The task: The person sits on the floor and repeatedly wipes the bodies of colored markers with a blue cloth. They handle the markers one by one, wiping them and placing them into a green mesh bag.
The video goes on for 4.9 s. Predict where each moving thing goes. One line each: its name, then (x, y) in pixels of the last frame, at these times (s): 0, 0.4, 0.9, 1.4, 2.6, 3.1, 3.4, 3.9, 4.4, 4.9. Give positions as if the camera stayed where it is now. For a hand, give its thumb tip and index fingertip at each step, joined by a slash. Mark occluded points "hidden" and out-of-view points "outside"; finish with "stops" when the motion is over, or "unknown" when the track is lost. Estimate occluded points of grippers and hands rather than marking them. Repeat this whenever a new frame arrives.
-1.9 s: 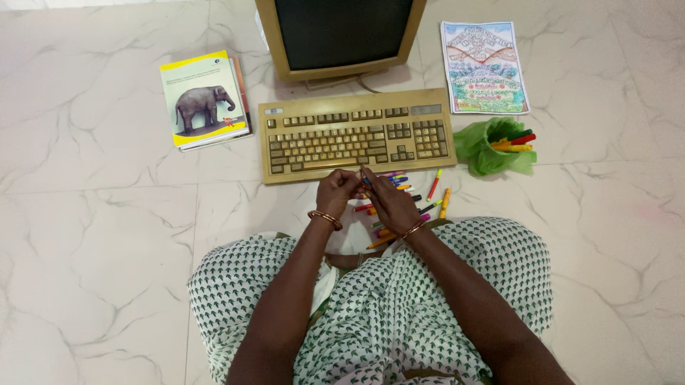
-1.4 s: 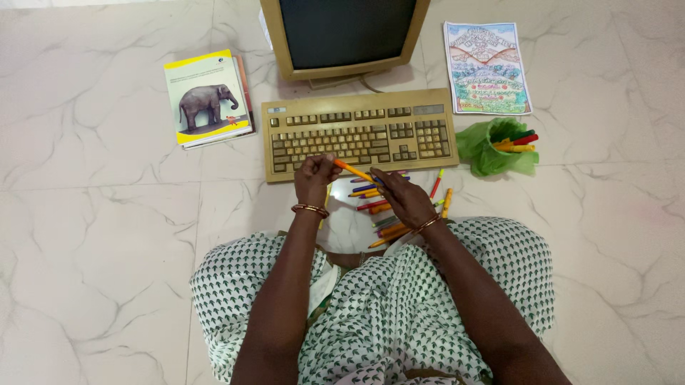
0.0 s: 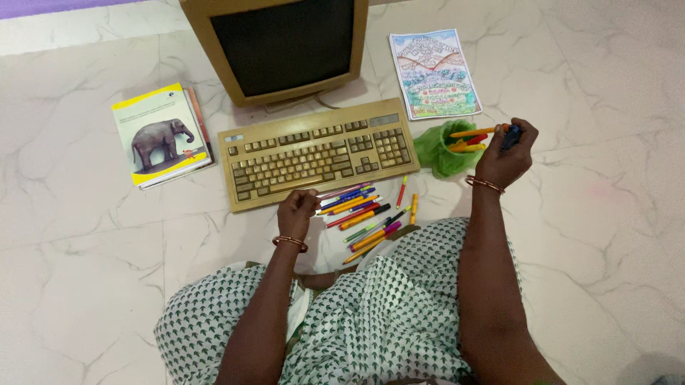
blue cloth: (512, 136) (499, 141) (390, 171) (379, 183) (360, 194) (365, 199) stops
orange marker: (473, 132) (470, 143) (463, 142) stops
thin yellow marker: (291, 214) (291, 214) (291, 214) (309, 206) (352, 225) (353, 224) (356, 222) (352, 222) stops
left hand: (312, 191)/(315, 195) (306, 189)/(308, 195) (299, 221)/(279, 214) (311, 227)/(301, 229) (352, 235)/(353, 227) (352, 237)/(352, 226) (356, 235)/(359, 225) (360, 232)/(360, 229) (353, 226)/(364, 231) (354, 227)/(364, 232)
right hand: (503, 126)/(515, 121) (491, 136)/(502, 129) (379, 169)/(384, 152) (368, 184)/(373, 174) (373, 184)/(361, 179) (371, 185)/(365, 197) (376, 182)/(366, 189) (369, 185)/(362, 183) stops

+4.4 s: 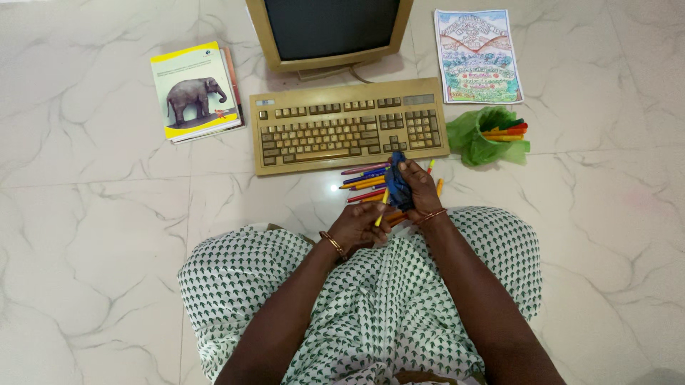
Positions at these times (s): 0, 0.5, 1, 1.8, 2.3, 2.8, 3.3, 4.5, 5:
blue cloth: (398, 182) (397, 182) (378, 203) (405, 171) (369, 199) (386, 200) (402, 199) (384, 200) (398, 194)
thin yellow marker: (383, 203) (382, 201) (381, 178) (379, 200) (370, 192) (360, 183) (355, 178) (365, 183) (360, 176)
left hand: (381, 205)/(391, 212) (381, 207)/(390, 213) (362, 203)/(364, 195) (354, 181)/(358, 182) (352, 185)/(356, 181) (332, 167)/(334, 171) (322, 159)/(325, 162) (343, 169)/(346, 169) (328, 162)/(330, 165)
right hand: (403, 164)/(393, 162) (401, 164)/(392, 164) (376, 188)/(373, 187) (405, 163)/(407, 159) (369, 199)/(365, 188) (383, 197)/(378, 188) (394, 190)/(396, 182) (378, 195)/(380, 186) (393, 186)/(395, 179)

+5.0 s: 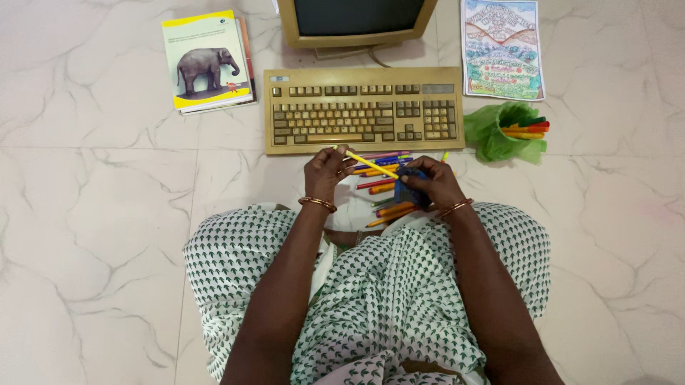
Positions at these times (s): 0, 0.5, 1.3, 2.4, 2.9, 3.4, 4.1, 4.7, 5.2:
blue cloth: (410, 186) (387, 180) (385, 189) (400, 169) (390, 176) (437, 160) (461, 168) (551, 140) hidden
thin yellow marker: (372, 165) hidden hidden (401, 194) (400, 161) (408, 184) (422, 166) (519, 137) (516, 134)
left hand: (341, 148)/(342, 152) (378, 182)/(375, 176) (371, 169)/(375, 179) (375, 184)/(378, 190) (391, 202)/(389, 210) (391, 210)/(387, 215) (386, 202)/(384, 195) (387, 196)/(381, 196) (374, 205)/(367, 206)
right hand: (405, 178)/(408, 170) (381, 186)/(382, 171) (379, 181)/(377, 172) (405, 166)/(409, 145) (393, 173)/(410, 145) (442, 155)/(459, 135) (460, 149)/(461, 147) (559, 122)/(571, 120) (420, 189)/(424, 181)

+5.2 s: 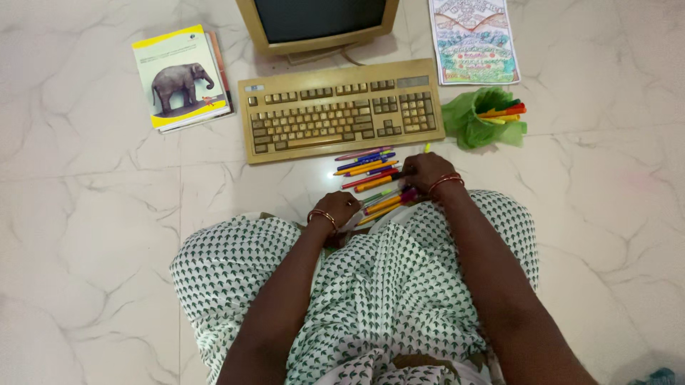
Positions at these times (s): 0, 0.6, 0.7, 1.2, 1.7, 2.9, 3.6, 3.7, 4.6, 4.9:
thick orange marker with magenta cap: (391, 201) (391, 201) (391, 201) (391, 201) (391, 201) (391, 201) (391, 201) (391, 201) (391, 201) (361, 181)
pile of colored markers and pens: (375, 182) (369, 179) (368, 178) (367, 176) (368, 181) (370, 186) (359, 183) (358, 183) (344, 180) (344, 180)
red marker with lime cap: (426, 151) (426, 151) (418, 155) (412, 154) stops
orange pen: (426, 177) (426, 177) (426, 177) (426, 177) (426, 177) (430, 189) (412, 186) (411, 178) stops
left hand: (361, 204)/(354, 205) (362, 215)/(355, 216) (363, 217)/(354, 220) (366, 217)/(358, 217) (366, 221)/(355, 229) (368, 228)/(359, 238) (362, 215)/(356, 214) (359, 208)/(354, 206) (344, 199)/(335, 182) (346, 197)/(338, 181)
right hand: (403, 183)/(407, 175) (396, 192)/(388, 177) (387, 185)/(383, 172) (387, 200)/(388, 194) (397, 210)/(402, 204) (390, 212)/(393, 206) (390, 201)/(388, 192) (391, 201)/(389, 193) (393, 174)/(398, 173) (389, 172)/(395, 173)

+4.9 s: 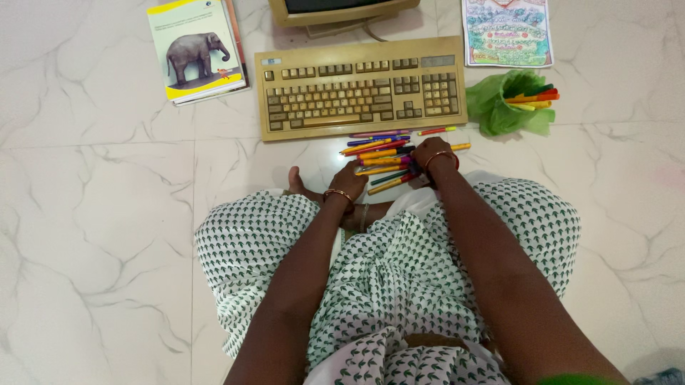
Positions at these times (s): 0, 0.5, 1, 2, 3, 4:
blue cloth: hidden (411, 147) (447, 125) (419, 126) (389, 139) (359, 152)
thick orange marker with magenta cap: (385, 160) (386, 174) (391, 147) (404, 145) (393, 112) (351, 145)
left hand: (366, 177)/(358, 160) (380, 171)/(376, 171) (379, 166)/(383, 159) (389, 171)/(393, 162) (377, 156)/(387, 179) (328, 128)/(330, 126)
right hand: (412, 152)/(419, 153) (405, 139)/(408, 131) (469, 97)/(458, 100) (420, 115)/(419, 112) (390, 122)/(380, 125) (353, 151)/(358, 152)

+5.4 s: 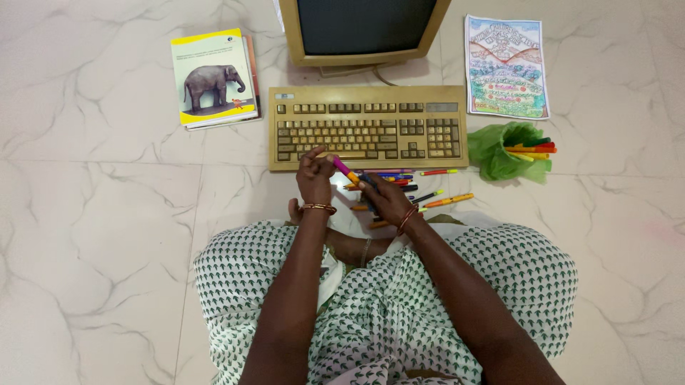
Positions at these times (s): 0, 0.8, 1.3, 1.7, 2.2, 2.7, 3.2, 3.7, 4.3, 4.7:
blue cloth: (369, 190) (391, 186) (414, 160) (366, 171) (374, 182) (366, 176) (371, 178) (383, 171) (423, 167) (416, 164)
thick orange marker with magenta cap: (351, 175) (372, 173) (376, 191) (373, 187) (369, 182) (365, 178) hidden hidden (414, 200) (410, 192)
left hand: (331, 157)/(322, 149) (350, 158)/(354, 149) (359, 165)/(355, 158) (367, 178)/(367, 171) (361, 167)/(363, 164) (354, 162)/(355, 167) (364, 170)/(363, 174) (368, 165)/(374, 178) (410, 220)/(409, 229) (403, 204)/(411, 215)
right hand: (360, 184)/(358, 178) (388, 166)/(383, 178) (411, 149)/(415, 152) (365, 174)/(360, 153) (367, 176)/(362, 166) (364, 188)/(363, 163) (368, 187)/(369, 162) (379, 169)/(379, 174) (442, 146)/(418, 163) (433, 146)/(409, 155)

